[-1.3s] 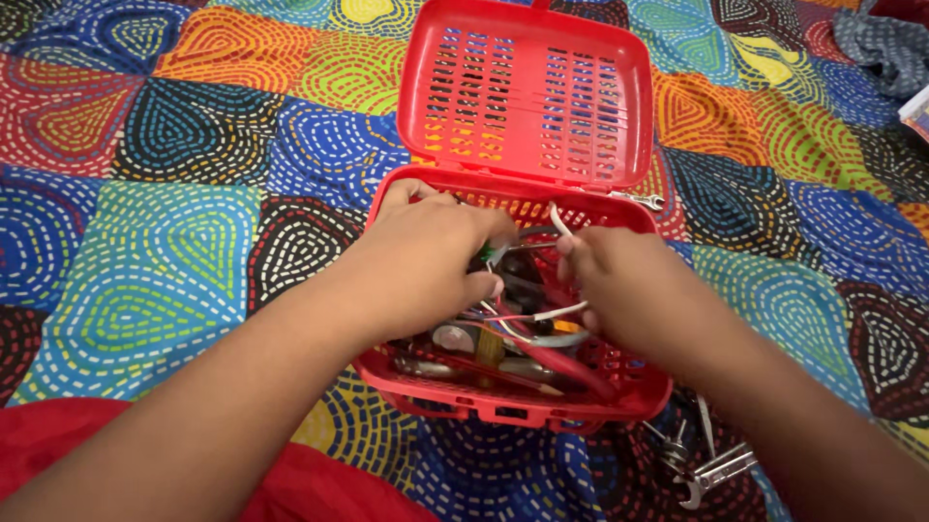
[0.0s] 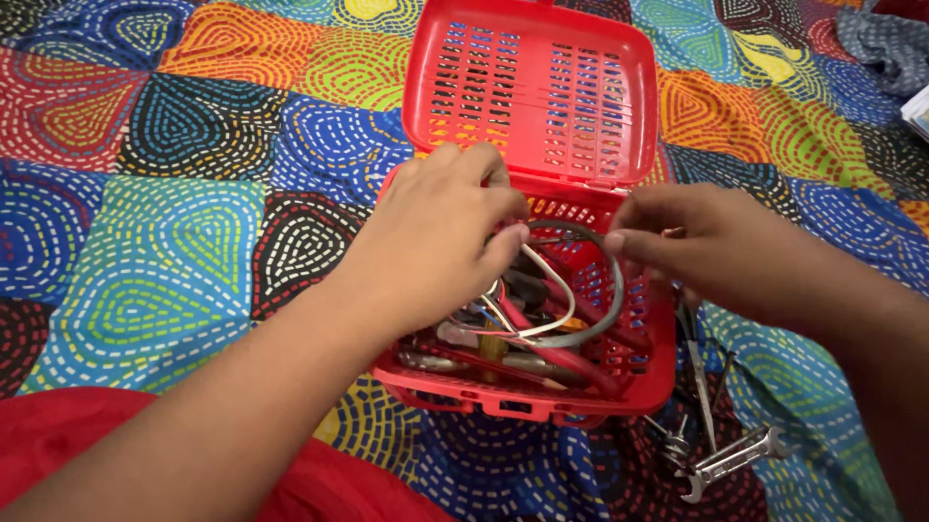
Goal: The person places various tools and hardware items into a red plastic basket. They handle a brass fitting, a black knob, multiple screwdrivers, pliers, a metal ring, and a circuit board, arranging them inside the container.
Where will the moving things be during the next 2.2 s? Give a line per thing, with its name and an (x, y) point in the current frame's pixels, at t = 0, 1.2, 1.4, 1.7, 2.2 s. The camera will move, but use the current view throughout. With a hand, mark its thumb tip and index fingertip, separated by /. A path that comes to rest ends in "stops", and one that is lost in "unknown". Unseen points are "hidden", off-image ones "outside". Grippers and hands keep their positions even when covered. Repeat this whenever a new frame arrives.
circuit board with wires: (501, 290) (482, 283) stops
black-handled long metal blade tool: (697, 365) (698, 371) (696, 372) (685, 365) (715, 332)
left hand: (518, 240)/(511, 227) (395, 68)/(458, 110) stops
right hand: (610, 244)/(617, 258) (661, 318)/(679, 286) (660, 320)/(672, 291) (662, 309)/(682, 283) (686, 260)/(697, 268)

